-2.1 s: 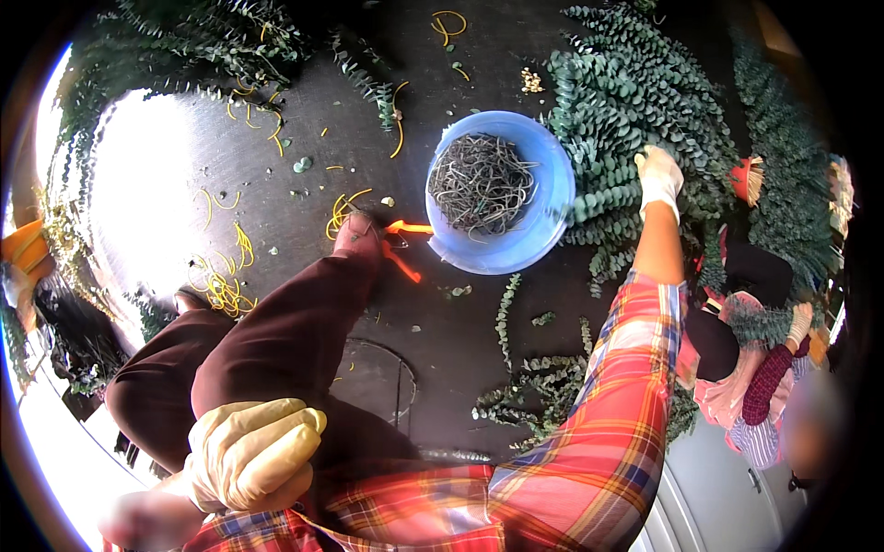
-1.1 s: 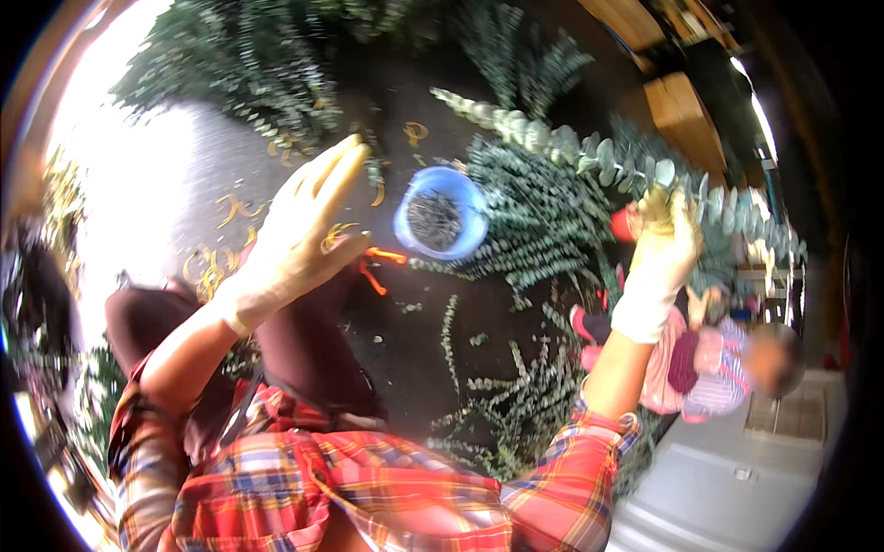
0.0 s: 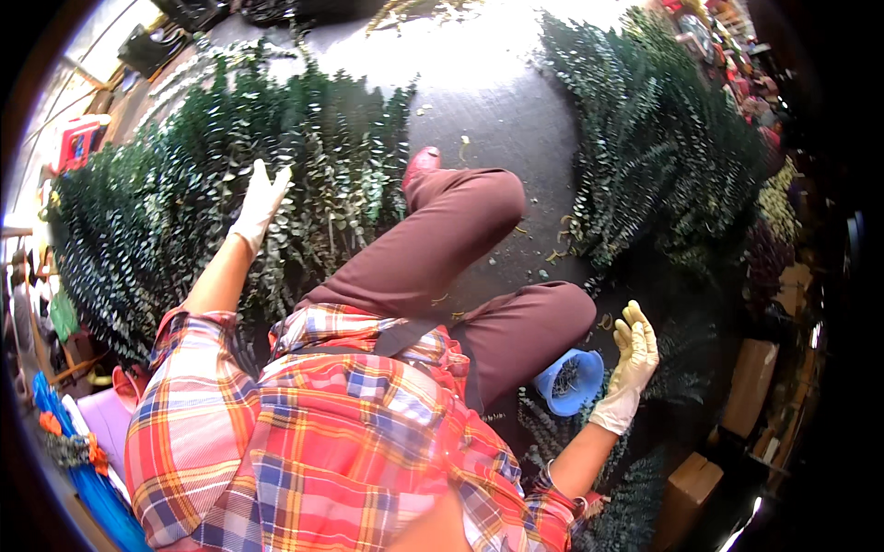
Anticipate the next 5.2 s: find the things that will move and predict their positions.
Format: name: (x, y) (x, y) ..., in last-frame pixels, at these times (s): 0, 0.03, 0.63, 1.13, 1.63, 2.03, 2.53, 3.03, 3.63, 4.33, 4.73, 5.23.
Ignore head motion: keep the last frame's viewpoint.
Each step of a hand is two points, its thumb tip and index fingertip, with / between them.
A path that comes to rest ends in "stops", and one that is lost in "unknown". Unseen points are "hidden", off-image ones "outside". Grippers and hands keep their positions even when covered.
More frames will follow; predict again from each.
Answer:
large bundle of eucalyptus branches: (619, 149) (619, 149) (619, 149) (619, 149) (623, 190) (601, 169) (510, 117) (524, 118) (531, 138) (534, 135) (537, 149) (539, 148)
left hand: (286, 171)/(257, 157) (293, 174)/(263, 155) (389, 176)/(400, 152) (324, 182)/(332, 169) (520, 169)/(508, 163) (573, 177)/(569, 189) (453, 165)/(464, 159) (499, 156)/(488, 152) (476, 151)/(474, 156) (473, 159)/(478, 158) (480, 148)/(480, 152) (489, 159)/(486, 159)
right hand: (637, 324)/(637, 309) (639, 331)/(638, 317) (596, 335)/(598, 329) (604, 252)/(621, 267) (613, 235)/(628, 238) (575, 210)/(595, 212) (514, 174)/(511, 160) (524, 171)/(531, 173) (558, 215)/(555, 231) (517, 173)/(526, 177) (547, 208)/(547, 212) (533, 187)/(538, 182)

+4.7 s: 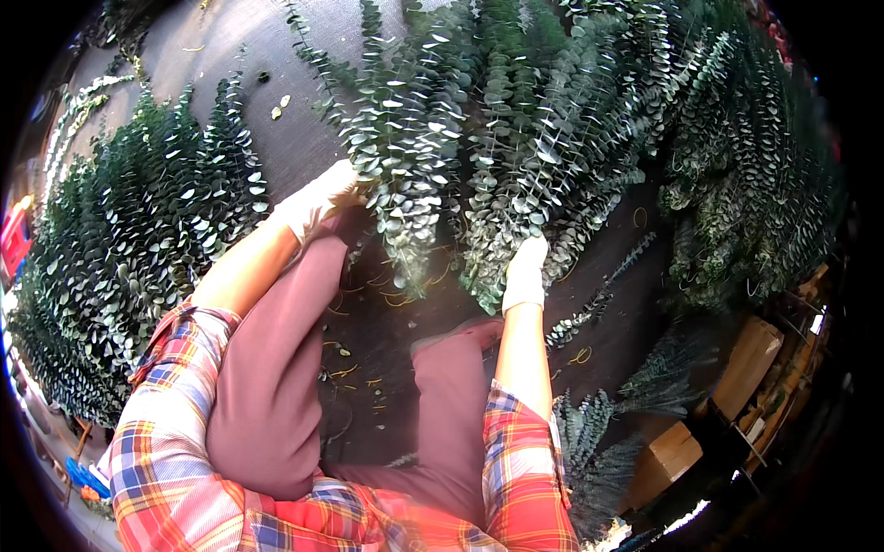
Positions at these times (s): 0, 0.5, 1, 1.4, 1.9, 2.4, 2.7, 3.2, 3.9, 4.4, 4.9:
small bunch of eucalyptus stems: hidden hidden (350, 131) (357, 134) (339, 160) (340, 150) (324, 142) (318, 175) (316, 177) (317, 180) (319, 159)
left hand: (378, 162)/(384, 162) (391, 187)/(391, 180) (352, 174)/(366, 151) (350, 174)/(337, 141) (336, 196)/(350, 175) (332, 204)/(340, 179) (338, 203)/(346, 193) (322, 209)/(330, 205) (323, 211)/(333, 196) (340, 205)/(341, 205) (348, 222)/(359, 196)
right hand: (516, 218)/(518, 217) (475, 228)/(488, 210) (449, 232)/(456, 217) (402, 188)/(435, 168) (433, 214)/(445, 198) (350, 208)/(357, 197) (342, 222)/(360, 202) (401, 215)/(401, 211) (385, 215)/(392, 204) (413, 230)/(427, 212) (331, 225)/(346, 209)

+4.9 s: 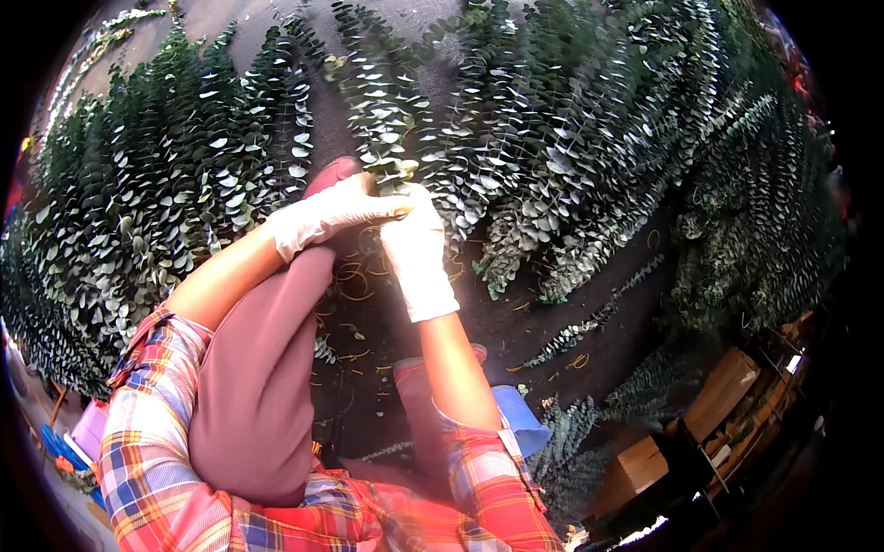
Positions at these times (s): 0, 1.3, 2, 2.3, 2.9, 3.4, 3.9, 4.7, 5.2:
small bunch of eucalyptus stems: (383, 131) (371, 131) (385, 135) (375, 144) (375, 142) (382, 138) (368, 135) stops
left hand: (410, 205)/(417, 178) (380, 148)/(395, 140) (402, 168)/(411, 159) (392, 164)/(403, 155) (393, 157)/(410, 151) (399, 174)/(420, 157) (379, 149)/(394, 152) (377, 167)/(393, 152) (377, 161)/(390, 152)
right hand: (382, 203)/(398, 189) (405, 171)/(406, 167) (414, 157)/(424, 139) (492, 155)/(501, 138) (425, 165)/(444, 148) (455, 146)/(451, 149) (503, 165)/(537, 148) (503, 171)/(552, 155) (476, 187)/(505, 172)

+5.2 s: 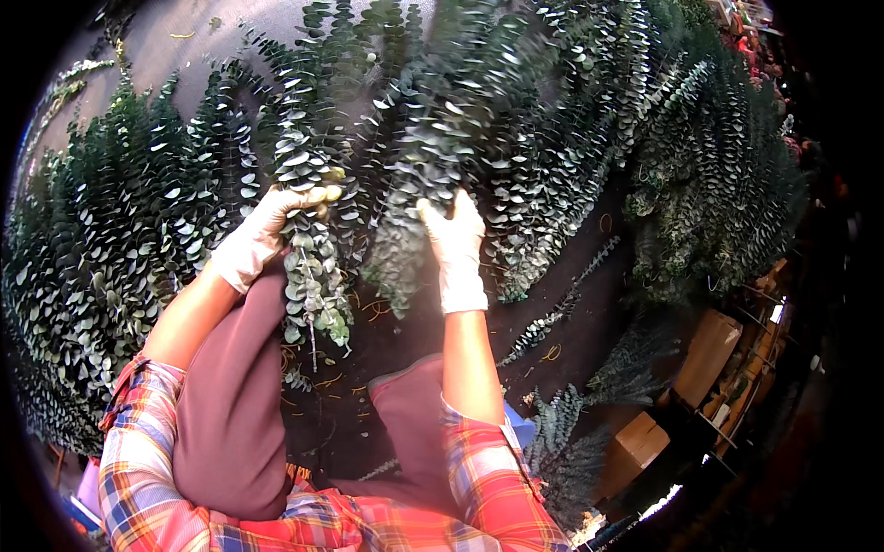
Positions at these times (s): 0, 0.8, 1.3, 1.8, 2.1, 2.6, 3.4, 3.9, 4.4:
small bunch of eucalyptus stems: (307, 168) (291, 165) (298, 165) (295, 167) (293, 167) (290, 168) (289, 169) (297, 163) (287, 172)
single eucalyptus stem: hidden hidden (456, 163) (480, 128) (492, 132) hidden hidden hidden hidden
single eucalyptus stem: hidden hidden hidden hidden hidden hidden (415, 124) (437, 122) (466, 182)
left hand: (320, 192)/(333, 182) (298, 184)/(320, 175) (309, 188)/(328, 177) (308, 190)/(327, 179) (307, 191)/(324, 172) (305, 192)/(321, 176) (307, 193)/(323, 176) (306, 177)/(316, 160) (299, 191)/(321, 171)
right hand: (420, 203)/(447, 184) (430, 207)/(436, 186) (434, 215)/(439, 198) (446, 229)/(459, 211) (449, 228)/(464, 211) (456, 208)/(497, 182) (405, 167)/(427, 132) (411, 170)/(429, 140) (443, 254)/(438, 208)

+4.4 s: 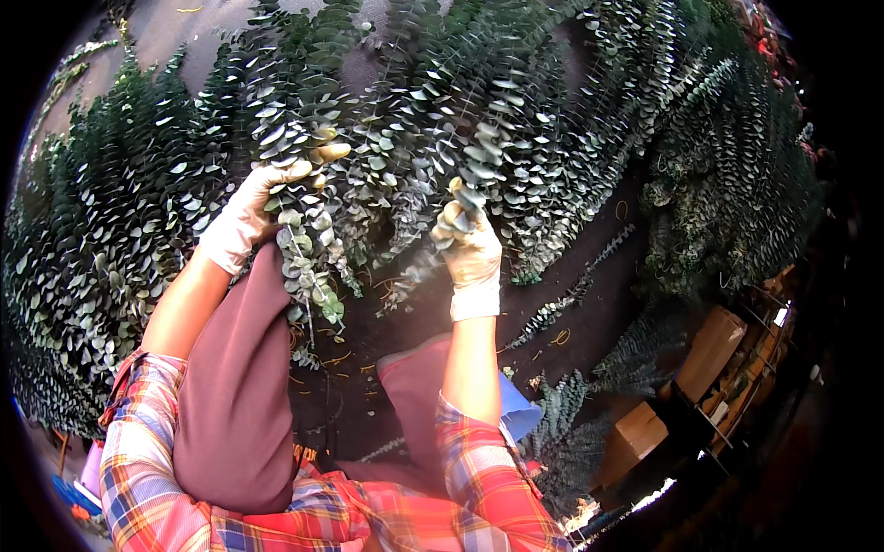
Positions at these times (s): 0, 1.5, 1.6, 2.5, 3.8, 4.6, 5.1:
small bunch of eucalyptus stems: (297, 145) (513, 229) (544, 249) (526, 373) (558, 529) outside (29, 252)
left hand: (309, 165)/(333, 145) (426, 286)/(447, 254) (432, 305)/(460, 278) (434, 491)/(451, 472) (431, 549)/(461, 519) outside (62, 346)/(59, 337)
right hand: (458, 232)/(453, 184) (451, 294)/(452, 286) (447, 296)/(454, 292) (420, 401)/(423, 381) outside/(535, 546) (507, 504)/(521, 461) (531, 470)/(534, 443)

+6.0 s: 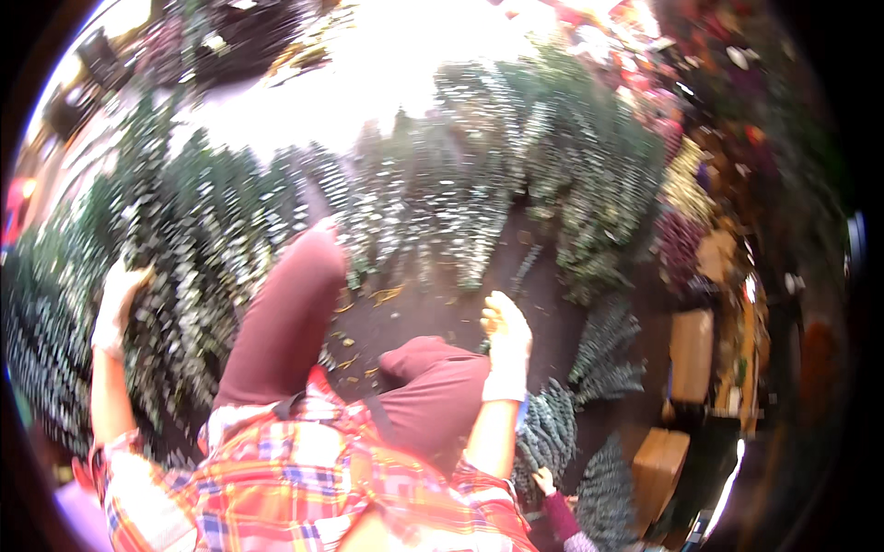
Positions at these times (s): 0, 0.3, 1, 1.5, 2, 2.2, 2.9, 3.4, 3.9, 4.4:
small bunch of eucalyptus stems: (141, 221) (154, 247) (169, 247) (169, 247) hidden hidden hidden hidden hidden hidden
single eucalyptus stem: hidden hidden hidden hidden (185, 242) (181, 219) (274, 51) (477, 233) (495, 282) (529, 318)
left hand: (152, 268)/(149, 259) (151, 277)/(147, 261) (172, 270)/(149, 231) (209, 272)/(197, 233) (201, 257)/(192, 237) (184, 250)/(183, 235) (271, 79)/(294, 45) (519, 298)/(529, 279) (533, 324)/(551, 304) (550, 357)/(570, 345)
right hand: (509, 306)/(503, 300) (515, 309)/(505, 300) (510, 307)/(499, 298) (512, 311)/(503, 303) (499, 307)/(487, 301) (500, 310)/(488, 303) (503, 302)/(503, 289) (513, 332)/(524, 319) (534, 368)/(543, 363) (546, 386)/(551, 385)

